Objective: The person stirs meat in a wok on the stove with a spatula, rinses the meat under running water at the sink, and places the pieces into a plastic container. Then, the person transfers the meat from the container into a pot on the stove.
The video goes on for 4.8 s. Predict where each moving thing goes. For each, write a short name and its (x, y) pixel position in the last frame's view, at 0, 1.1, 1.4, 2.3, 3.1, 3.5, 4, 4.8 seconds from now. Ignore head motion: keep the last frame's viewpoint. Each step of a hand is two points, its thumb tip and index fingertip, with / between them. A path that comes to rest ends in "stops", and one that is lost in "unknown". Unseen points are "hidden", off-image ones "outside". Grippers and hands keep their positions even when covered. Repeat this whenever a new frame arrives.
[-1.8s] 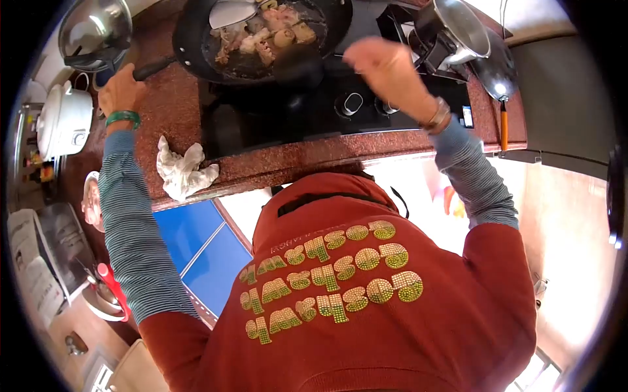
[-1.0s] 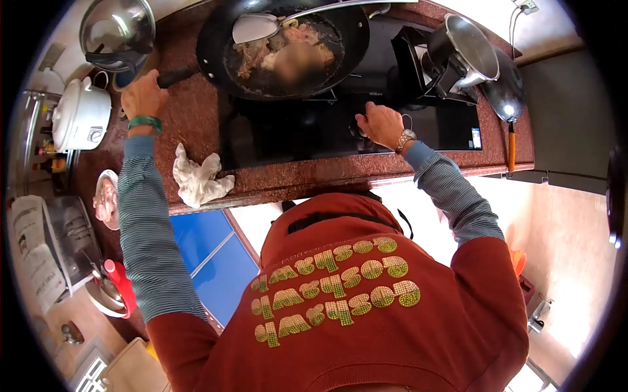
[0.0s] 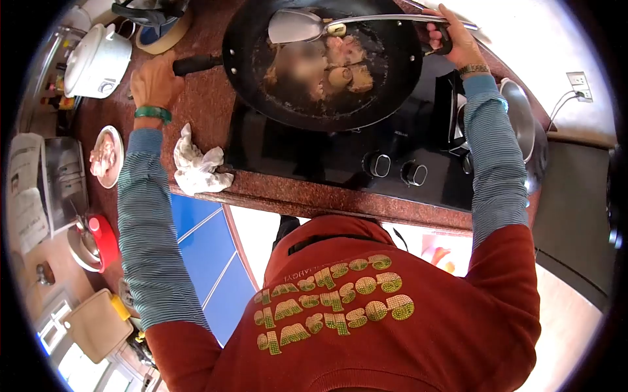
black wok: (322, 57) (172, 319) (183, 358) (182, 342) (177, 342) (178, 343) (177, 349) (173, 350)
long metal spatula: (363, 19) (128, 268) (143, 310) (147, 295) (143, 291) (143, 285) (142, 291) (140, 290)
large pinkish meat piece: (344, 50) (162, 289) (175, 336) (173, 318) (165, 318) (168, 322) (167, 327) (163, 328)
left hand: (174, 67)/(172, 63) (178, 353)/(177, 357) (211, 388)/(209, 389) (240, 373)/(238, 371) (240, 370)/(243, 370) (246, 373)/(250, 372) (249, 372)/(255, 371) (248, 378)/(254, 377)
right hand: (439, 6)/(421, 11) (81, 225)/(93, 230) (105, 310)/(109, 302) (106, 306)/(110, 302) (102, 304)/(106, 302) (96, 299)/(100, 298) (99, 313)/(106, 313) (101, 309)/(102, 308)

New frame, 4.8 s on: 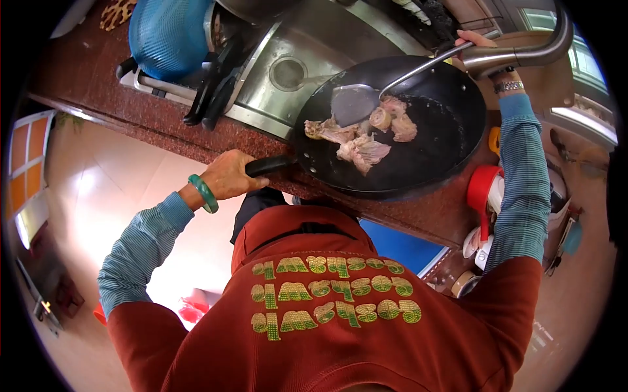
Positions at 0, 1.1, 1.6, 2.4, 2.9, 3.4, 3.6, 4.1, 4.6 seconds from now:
black wok: (390, 125) (406, 121) (404, 121) (395, 120) (397, 120) (399, 116) (389, 111) (392, 112) (395, 115)
long metal spatula: (410, 74) (429, 95) (429, 95) (470, 150) (457, 142) (449, 145) (448, 147) (462, 161) (462, 161)
large pinkish meat piece: (394, 107) hidden hidden (421, 112) (402, 97) (407, 96) (399, 92) (403, 94) (405, 95)
left hand: (264, 184)/(250, 183) (287, 118)/(281, 109) (280, 113)/(274, 110) (278, 116)/(273, 107) (276, 113)/(272, 108) (275, 87)/(279, 82) (262, 79)/(267, 75) (286, 97)/(269, 80) (294, 90)/(277, 71)
right hand: (465, 47)/(456, 32) (481, 108)/(473, 108) (480, 105)/(470, 105) (520, 153)/(495, 153) (505, 151)/(492, 146) (489, 159)/(477, 155) (487, 163)/(472, 158) (439, 173)/(426, 177) outside

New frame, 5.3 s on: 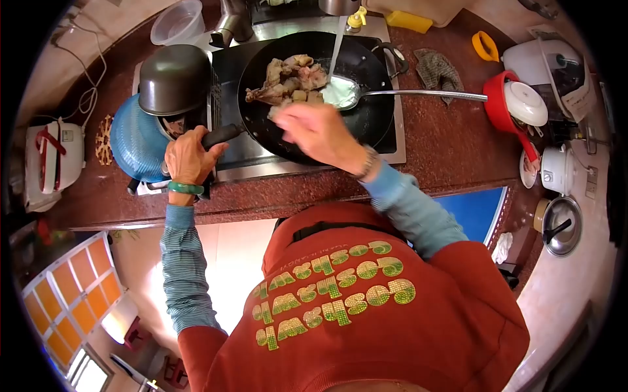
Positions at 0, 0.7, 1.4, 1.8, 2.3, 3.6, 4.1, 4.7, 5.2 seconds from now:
long metal spatula: (402, 92) (402, 82) (408, 73) (374, 51) (407, 92) (378, 64) (382, 73) (359, 111) (344, 94)
large pinkish meat piece: (312, 76) (314, 77) (307, 77) (306, 79) (316, 106) (314, 99) (312, 100) (289, 111) (266, 98)
left hand: (224, 144)/(205, 140) (220, 143)/(205, 137) (215, 137)/(200, 130) (215, 138)/(201, 131) (214, 138)/(200, 131) (215, 139)/(202, 134) (212, 144)/(201, 125) stops
right hand: (284, 121)/(281, 118) (438, 57)/(426, 75) (443, 61)/(430, 67) (400, 46)/(388, 47) (444, 71)/(431, 81) (410, 49)/(404, 42) (441, 54)/(424, 60) (429, 91)/(405, 103) (394, 71)/(369, 84)

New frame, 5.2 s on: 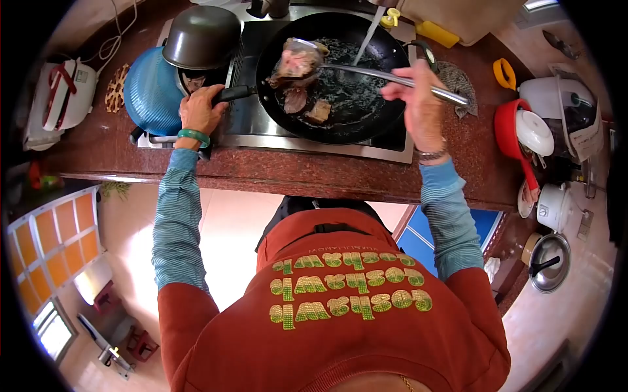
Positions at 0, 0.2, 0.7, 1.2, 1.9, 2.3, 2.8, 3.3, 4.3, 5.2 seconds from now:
long metal spatula: (373, 73) (389, 71) (387, 67) (424, 110) (404, 88) (396, 95) (413, 98) (430, 107) (427, 106) (426, 88)
steel faucet lever: (257, 8) (257, 8) (257, 8) (257, 8) (257, 8) (257, 8) (257, 8) (257, 8) (257, 8) outside
large pinkish meat piece: (296, 64) (302, 55) (286, 63) (284, 71) hidden hidden hidden hidden hidden (309, 59)
left hand: (224, 103)/(222, 86) (223, 102)/(222, 86) (224, 103)/(223, 86) (237, 89)/(235, 73) (289, 77)/(291, 65) (294, 77)/(283, 68) (326, 73)/(315, 60) (303, 90)/(303, 78) (377, 58)/(367, 60) (289, 2)/(278, 8)
right hand: (421, 63)/(396, 72) (417, 64)/(405, 75) (422, 62)/(408, 69) (474, 90)/(457, 103) (467, 102)/(442, 103) (452, 102)/(430, 104) (470, 119)/(446, 118) (479, 112)/(459, 116) (479, 108)/(459, 113) (472, 87)/(455, 92)

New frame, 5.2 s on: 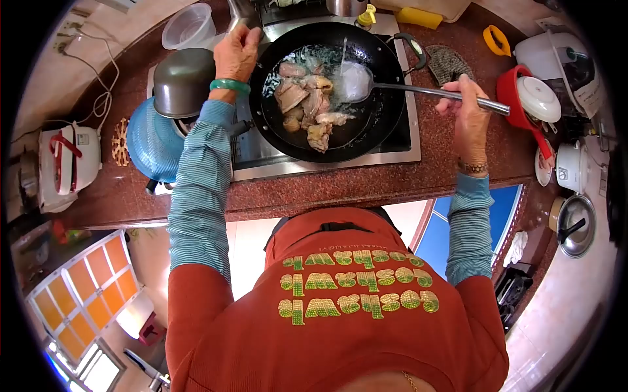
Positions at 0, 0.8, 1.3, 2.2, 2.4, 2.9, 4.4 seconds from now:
long metal spatula: (417, 89) (440, 88) (416, 77) (390, 70) (385, 67) (380, 68) (340, 96)
clear plastic container: (188, 27) (188, 27) (188, 27) (188, 27) (188, 27) (174, 18) (230, 160)
clear plastic container: hidden hidden hidden hidden hidden (189, 35) (121, 81)
left hand: (258, 31)/(249, 39) (325, 89)/(318, 80) (300, 86)/(294, 68) (188, 19)/(179, 33) (175, 33)/(156, 44) (147, 34)/(144, 36) (200, 179)/(205, 167)
right hand: (464, 79)/(447, 86) (482, 92)/(462, 96) (454, 76)/(447, 76) (466, 95)/(450, 92) (464, 101)/(443, 99) (459, 103)/(443, 99) (316, 98)/(319, 83)

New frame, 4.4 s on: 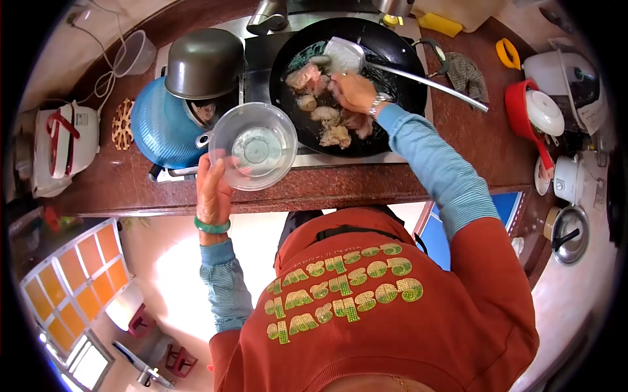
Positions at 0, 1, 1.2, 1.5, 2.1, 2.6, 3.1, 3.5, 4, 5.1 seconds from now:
clear plastic container: (252, 146) (232, 148) (241, 147) (238, 146) (290, 99) (295, 99) (280, 99) (292, 98) (261, 127) (272, 111)
large pinkish meat piece: (304, 77) (301, 79) (297, 82) (318, 78) (370, 66) (371, 67) (371, 74) (334, 72) (263, 122) (270, 111)
small brownish meat piece: hidden hidden hidden hidden hidden (319, 81) (319, 81) (316, 84) (313, 86) (363, 68)
left hand: (219, 164)/(223, 152) (205, 166)/(207, 157) (210, 164)/(213, 155) (207, 164)/(210, 155) (262, 108)/(252, 101) (281, 106)/(258, 96) (269, 106)/(246, 99) (287, 108)/(257, 96) (234, 148)/(232, 139) (254, 124)/(240, 119)
right hand: (337, 91)/(341, 78) (315, 65)/(310, 52) (309, 93)/(298, 76) (330, 79)/(334, 73) (367, 62)/(370, 60) (378, 62)/(376, 60) (377, 73)/(376, 67) (346, 70)/(343, 67) (319, 90)/(315, 80) (359, 66)/(359, 60)

